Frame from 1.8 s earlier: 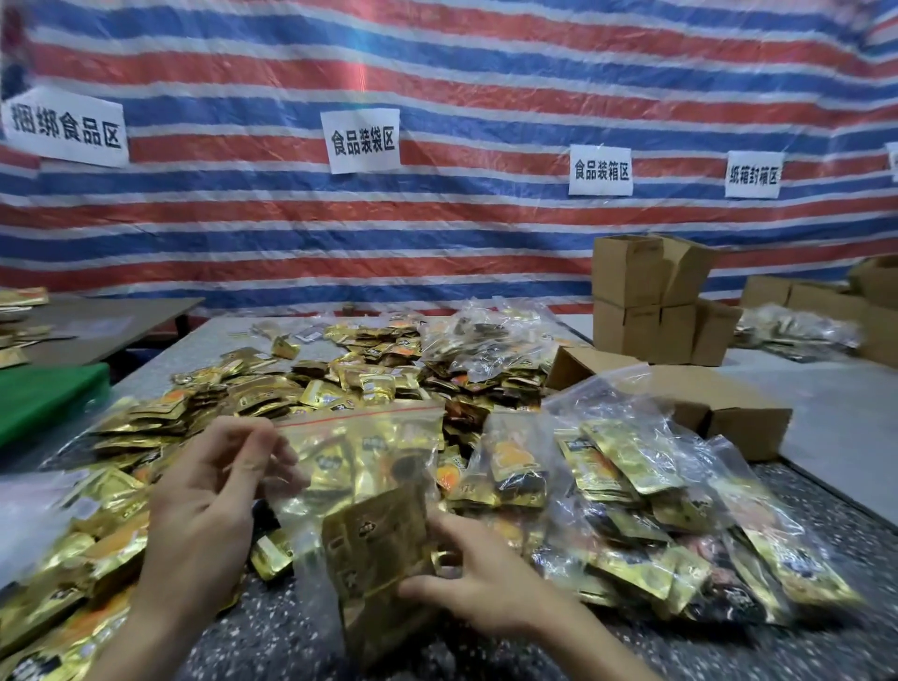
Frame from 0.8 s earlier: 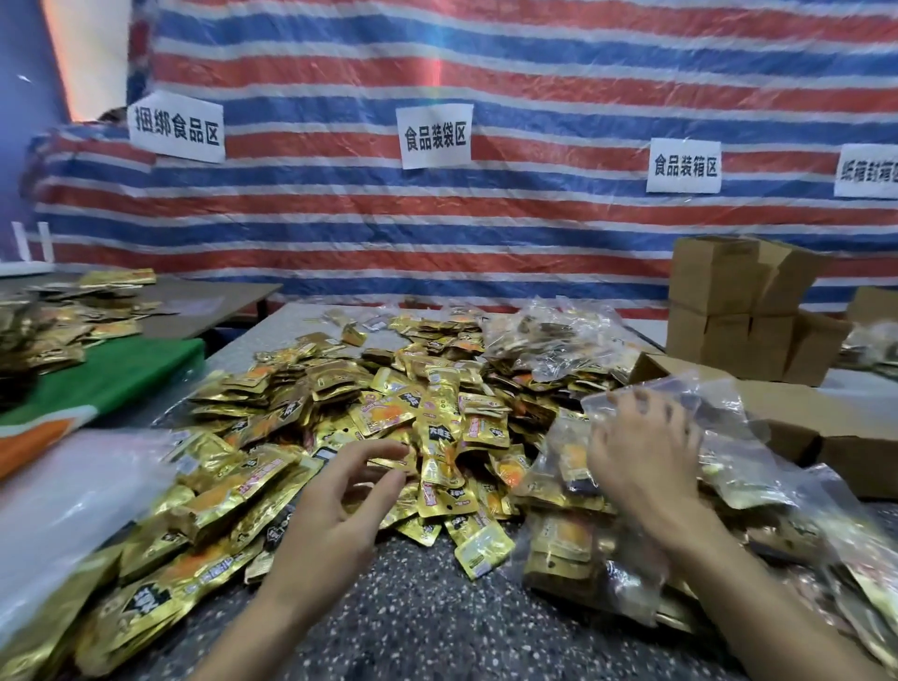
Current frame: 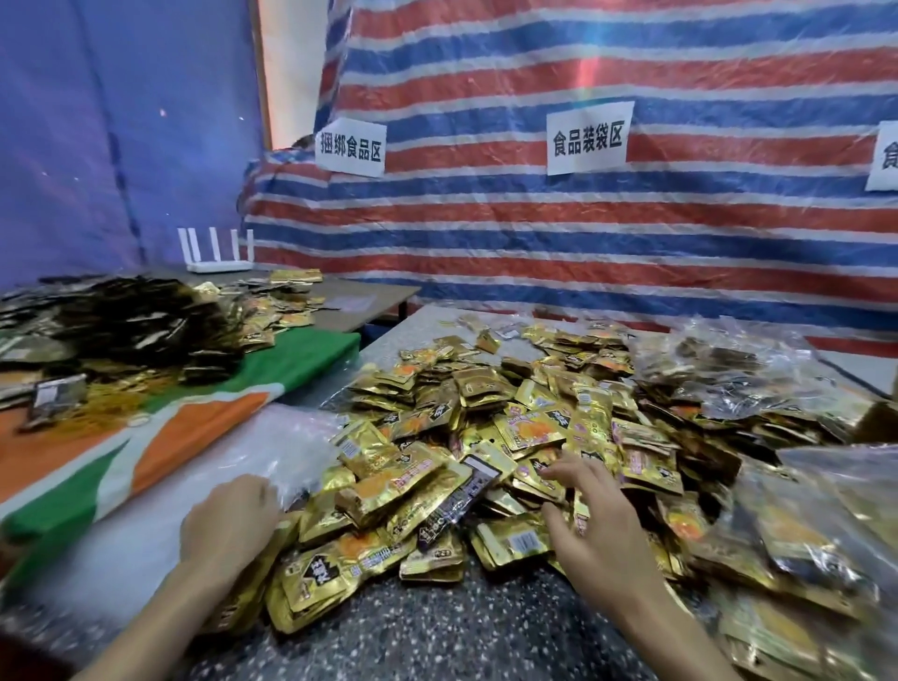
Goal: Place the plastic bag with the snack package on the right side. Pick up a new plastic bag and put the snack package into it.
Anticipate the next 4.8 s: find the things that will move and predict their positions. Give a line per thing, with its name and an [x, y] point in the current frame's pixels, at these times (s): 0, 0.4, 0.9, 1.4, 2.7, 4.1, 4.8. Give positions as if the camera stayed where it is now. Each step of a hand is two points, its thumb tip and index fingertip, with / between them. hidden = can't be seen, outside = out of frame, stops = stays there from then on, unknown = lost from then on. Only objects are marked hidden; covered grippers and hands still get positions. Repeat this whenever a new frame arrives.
clear zip bag: [239, 484] [277, 465] [511, 423] [547, 489] [572, 568] [578, 549] [592, 553]
gold snack packet bundle: hidden hidden hidden hidden hidden [637, 490] [656, 447]
left hand: [263, 486]/[259, 520] [295, 443]/[298, 449] [490, 451]/[506, 445] [595, 381]/[583, 426] [527, 478]/[528, 498] [526, 472]/[520, 500] [550, 483]/[532, 505]
right hand: [541, 507]/[533, 479] [564, 497]/[555, 479] [535, 376]/[532, 450] [568, 405]/[557, 433] [651, 484]/[668, 524] [634, 497]/[624, 463] [667, 449]/[659, 443]

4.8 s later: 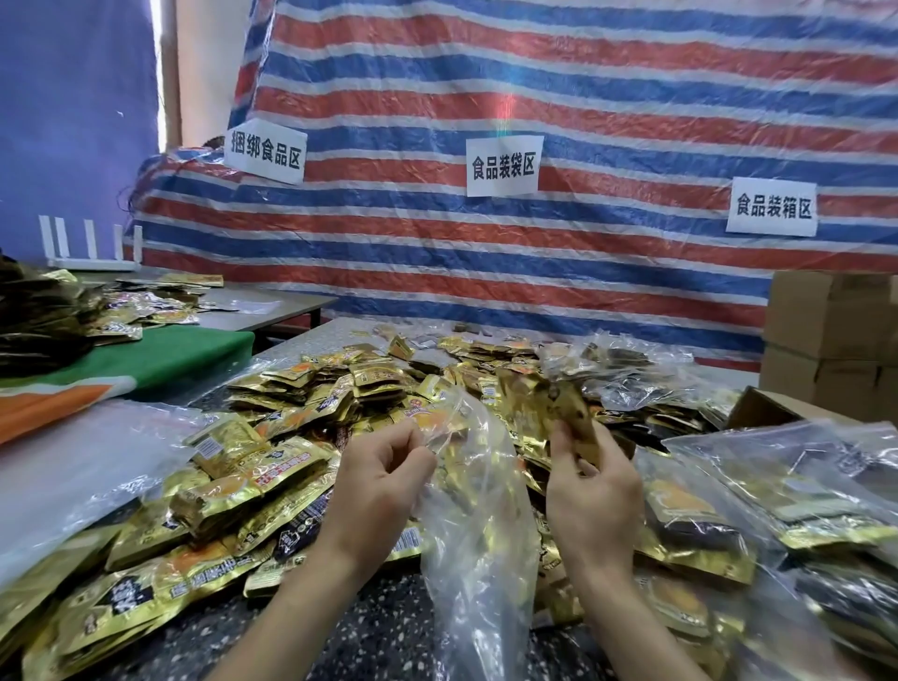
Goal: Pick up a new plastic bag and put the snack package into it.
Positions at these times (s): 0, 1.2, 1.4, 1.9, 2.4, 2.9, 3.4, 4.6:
clear zip bag: [477, 534] [431, 592] [447, 594] [440, 577] [510, 553] [466, 505] [427, 516] [401, 488]
gold snack packet bundle: [550, 418] [517, 482] [534, 466] [490, 465] [494, 452] [468, 536] [455, 569] [400, 551]
left hand: [433, 455]/[413, 484] [465, 443]/[453, 478] [490, 468]/[474, 497] [454, 426]/[461, 469] [432, 426]/[433, 436] [422, 358]/[416, 369] [447, 469]/[434, 389] [391, 427]/[398, 392]
right hand: [560, 418]/[553, 416] [537, 439]/[483, 449] [552, 414]/[550, 416] [515, 503]/[508, 438] [560, 436]/[551, 406] [545, 370]/[541, 363] [558, 366]/[524, 393] [573, 303]/[566, 285]

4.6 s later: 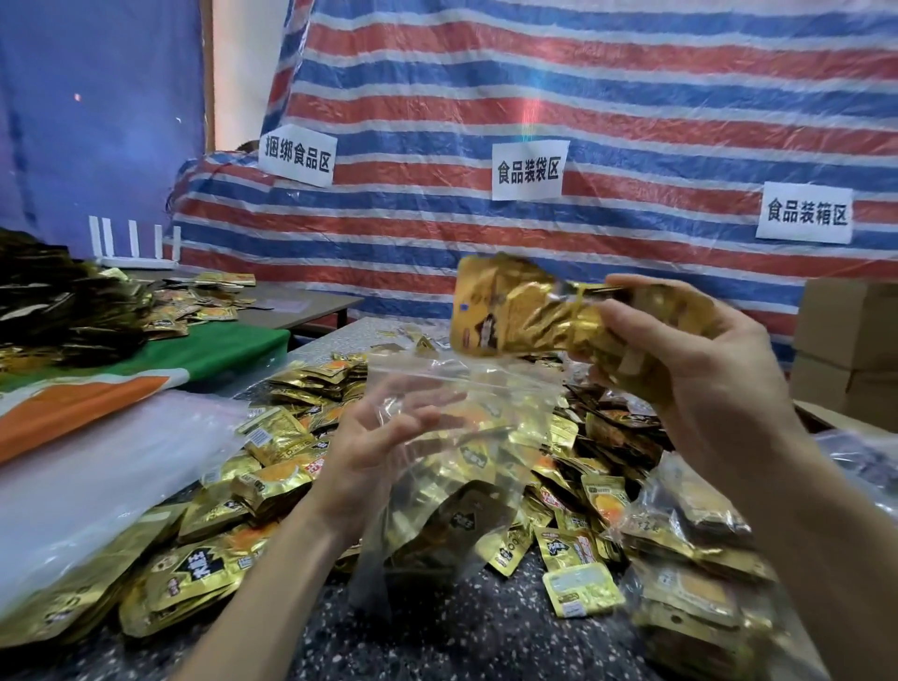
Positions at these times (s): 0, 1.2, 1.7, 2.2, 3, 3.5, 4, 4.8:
clear zip bag: [449, 477] [441, 472] [483, 466] [498, 464] [504, 491] [537, 518] [552, 584] [521, 562]
gold snack packet bundle: [449, 534] [411, 460] [457, 466] [477, 457] [511, 491] [522, 539] [541, 621] [505, 580]
gold snack packet bundle: [575, 320] [449, 505] [498, 513] [510, 505] [503, 549] [546, 594] [591, 654] [533, 639]
left hand: [441, 421]/[445, 390] [400, 369]/[418, 368] [391, 344]/[411, 352] [425, 338]/[435, 355] [478, 377]/[488, 390] [490, 416]/[486, 438] [487, 474]/[492, 518] [412, 455]/[426, 488]
right hand: [617, 312]/[609, 295] [529, 372]/[525, 371] [561, 356]/[566, 356] [589, 364]/[577, 368] [479, 381]/[482, 380] [485, 425]/[497, 435] [534, 506]/[545, 519] [601, 520]/[595, 525]

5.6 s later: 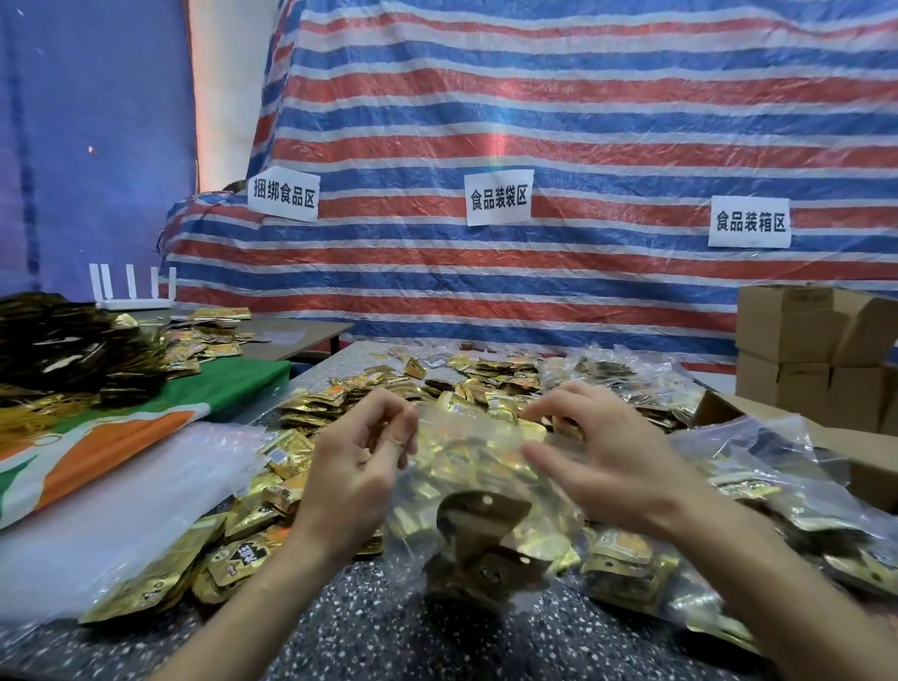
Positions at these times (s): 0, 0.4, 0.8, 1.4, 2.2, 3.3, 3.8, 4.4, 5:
clear zip bag: [477, 508] [485, 536] [467, 519] [464, 532] [468, 529] [464, 502] [473, 496] [660, 457] [741, 446]
gold snack packet bundle: [477, 527] [477, 550] [478, 521] [449, 537] [447, 523] [442, 515] [447, 506] [632, 458] hidden
gold snack packet bundle: [491, 576] [496, 589] [491, 570] [483, 597] [482, 589] [466, 566] [470, 556] [661, 493] hidden
left hand: [422, 411]/[421, 442] [434, 433]/[439, 457] [432, 405]/[439, 429] [405, 387]/[415, 413] [388, 392]/[397, 416] [381, 390]/[395, 414] [394, 387]/[405, 408] [530, 361]/[526, 360] [435, 436]/[435, 432]
right hand: [508, 442]/[507, 424] [432, 435]/[432, 435] [457, 421]/[456, 427] [508, 427]/[508, 436] [557, 446]/[555, 455] [533, 459]/[532, 464] [533, 484]/[538, 455] [681, 398]/[683, 406] [643, 401]/[692, 367]

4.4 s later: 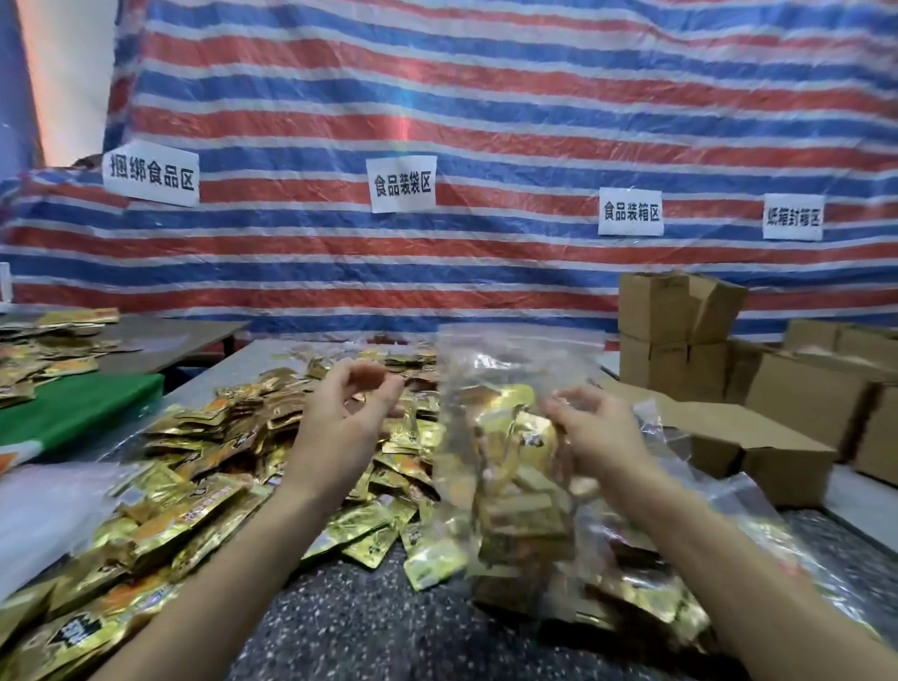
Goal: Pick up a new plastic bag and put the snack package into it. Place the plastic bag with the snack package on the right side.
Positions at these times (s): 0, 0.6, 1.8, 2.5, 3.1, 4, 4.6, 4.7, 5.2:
clear zip bag: [516, 470] [605, 450] [579, 452] stops
gold snack packet bundle: [526, 498] hidden [576, 463] stops
clear zip bag: hidden hidden outside [285, 592] [297, 616] [275, 621] [281, 661] [269, 646] [294, 648]
clear zip bag: hidden hidden hidden [222, 613] [198, 623] [173, 652] [301, 661] stops
left hand: [396, 380]/[394, 378] [300, 466]/[300, 462] outside/[9, 540] [275, 656]/[274, 634] [293, 674]/[284, 673] [337, 615]/[303, 679] [312, 606]/[296, 604] [345, 632]/[322, 664] [321, 574]/[318, 610]
right hand: [548, 400]/[549, 408] [518, 404]/[561, 367] [336, 587]/[319, 577] [379, 569]/[352, 615] [354, 631]/[355, 665] [319, 656]/[328, 647] [357, 612]/[396, 563] [335, 628]/[369, 602] [316, 579]/[314, 573]

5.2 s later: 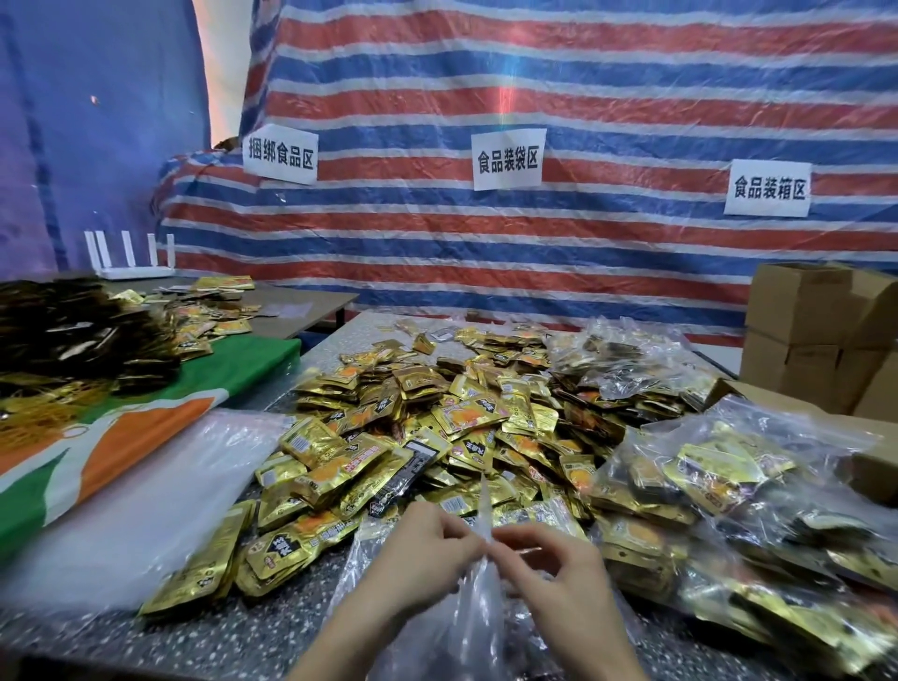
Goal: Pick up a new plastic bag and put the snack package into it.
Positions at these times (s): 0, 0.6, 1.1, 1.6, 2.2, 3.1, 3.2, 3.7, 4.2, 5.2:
clear zip bag: [470, 597] [520, 553] [513, 542] [479, 513] [442, 492] [472, 533] [483, 545] [511, 547] [506, 519] [462, 492]
gold and orange snack packet bundle: [470, 414] [470, 414] [470, 414] [470, 414] [460, 416] [533, 371] [538, 370] [526, 412] [502, 562] [456, 540]
left hand: [487, 538]/[487, 568] [468, 468]/[448, 481] [508, 477]/[497, 423] [461, 487]/[444, 489] [425, 510]/[418, 495] [464, 496]/[459, 483] [475, 499]/[468, 486] [496, 506]/[480, 495] [484, 462]/[462, 452] [447, 470]/[432, 455]
right hand: [484, 542]/[484, 537] [574, 487]/[575, 497] [547, 462]/[559, 488] [526, 424]/[530, 475] [474, 442]/[459, 392] [536, 374]/[535, 366] [541, 374]/[535, 365] [533, 427]/[527, 395] [526, 439]/[511, 412] unknown

